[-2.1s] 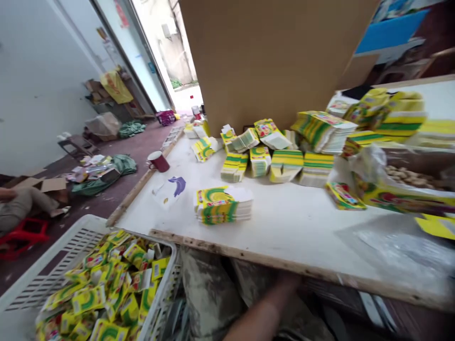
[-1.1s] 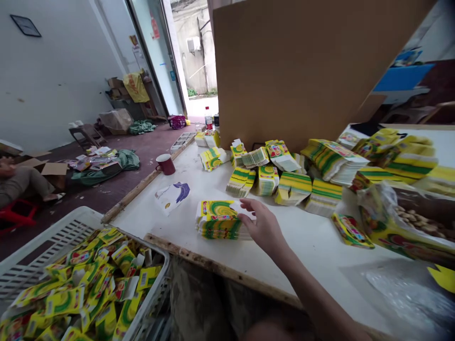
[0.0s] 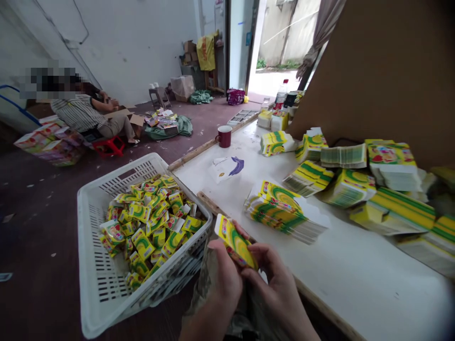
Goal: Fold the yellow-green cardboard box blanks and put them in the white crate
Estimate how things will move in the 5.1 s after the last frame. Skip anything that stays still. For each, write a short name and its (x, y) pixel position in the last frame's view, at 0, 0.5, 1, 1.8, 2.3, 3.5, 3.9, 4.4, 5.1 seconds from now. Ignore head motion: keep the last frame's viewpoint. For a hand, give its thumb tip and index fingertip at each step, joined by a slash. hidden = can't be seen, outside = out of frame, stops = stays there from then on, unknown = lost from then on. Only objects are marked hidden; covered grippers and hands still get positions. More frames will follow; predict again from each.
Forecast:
yellow-green cardboard box blank: (237, 242) (251, 239) (257, 243) (266, 263) (272, 280) (236, 237) (160, 200) stops
yellow-green cardboard box blank: (282, 200) (282, 200) (282, 200) (282, 200) (282, 200) (282, 200) (282, 196) (234, 240) (258, 238)
left hand: (209, 236)/(241, 235) (244, 230)/(249, 228) (248, 239)/(253, 240) (277, 289)/(266, 241) (267, 292)/(275, 259) (242, 244)/(229, 220) (208, 221)/(207, 221) (219, 235)/(242, 228) (248, 239)/(248, 235)
right hand: (246, 267)/(250, 253) (262, 253)/(258, 250) (270, 255)/(265, 262) (297, 272)/(303, 241) (285, 264)/(270, 239) (290, 250)/(296, 219) (295, 213)/(295, 196) (247, 279)/(248, 235) (271, 262)/(257, 248)

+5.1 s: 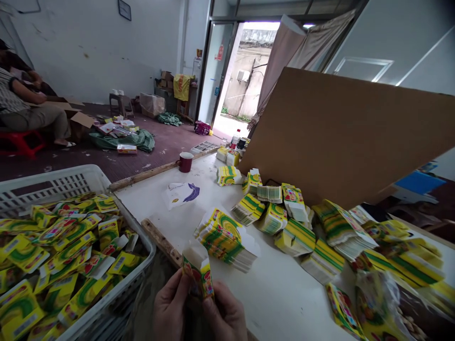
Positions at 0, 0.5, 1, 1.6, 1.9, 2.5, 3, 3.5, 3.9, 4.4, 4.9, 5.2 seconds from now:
yellow-green cardboard box blank: (198, 272) (200, 303) (213, 313) (205, 294) (206, 303) (83, 251) stops
yellow-green cardboard box blank: (226, 227) (226, 227) (226, 227) (226, 227) (226, 227) (227, 228) (194, 267) (197, 283) (203, 292) (212, 312) (209, 296) (204, 295)
left hand: (189, 274)/(191, 269) (167, 288)/(175, 247) (215, 330)/(213, 275) (196, 312)/(203, 278) (202, 321)/(204, 281) (132, 257)/(153, 253) (173, 288)/(195, 260) (187, 275)/(194, 268) (208, 339)/(200, 262) (207, 327)/(217, 287) (201, 315)/(204, 275) (202, 315)/(200, 276)
right hand: (208, 298)/(197, 284) (224, 308)/(210, 294) (224, 294)/(217, 272) (216, 307)/(220, 268) (219, 322)/(210, 304) (239, 240)/(247, 224) (207, 288)/(214, 259) (207, 297)/(201, 284) (218, 312)/(200, 311) (218, 294)/(210, 266) (219, 302)/(212, 272) (217, 306)/(206, 298)

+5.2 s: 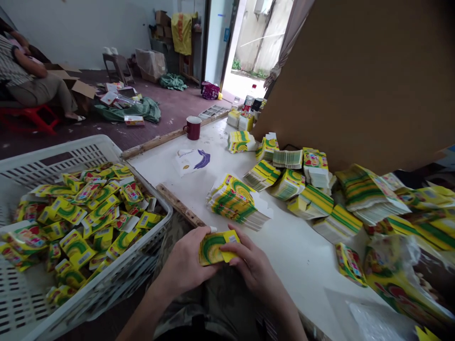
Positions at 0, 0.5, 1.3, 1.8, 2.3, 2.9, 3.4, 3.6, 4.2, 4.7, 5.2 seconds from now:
yellow-green cardboard box blank: (218, 247) (121, 217) (104, 234) (104, 234) (104, 234) (104, 234) (104, 234) (104, 234) (104, 234) hidden hidden
yellow-green cardboard box blank: (239, 189) (239, 189) (186, 238) (214, 239) (217, 249) (234, 267) (229, 250) (220, 247) (135, 206) (95, 250) (95, 250)
yellow-green cardboard box blank: hidden hidden (240, 190) (240, 190) (240, 190) (240, 190) (240, 190) (240, 190) (240, 190) (231, 201) (203, 239)
left hand: (217, 261)/(214, 233) (131, 227)/(158, 210) (172, 232)/(195, 232) (206, 232)/(210, 231) (200, 249)/(201, 210) (232, 281)/(238, 241) (220, 261)/(223, 232) (219, 259)/(217, 235) (143, 221)/(169, 211) (186, 233)/(202, 217) (189, 236)/(207, 228)
right hand: (231, 256)/(221, 249) (247, 214)/(253, 200) (191, 280)/(202, 242) (222, 245)/(218, 243) (239, 253)/(225, 244) (235, 253)/(224, 232) (241, 254)/(233, 230) (234, 257)/(225, 237) (249, 212)/(255, 198) (238, 217)/(247, 201) unknown

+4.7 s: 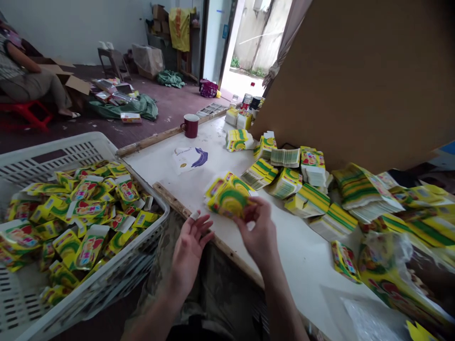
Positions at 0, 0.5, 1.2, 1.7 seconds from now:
yellow-green cardboard box blank: (229, 200) (200, 238) (222, 253) (228, 261)
left hand: (183, 232)/(199, 215) (185, 236)/(204, 227) (227, 280)/(228, 240) (225, 279)/(229, 245)

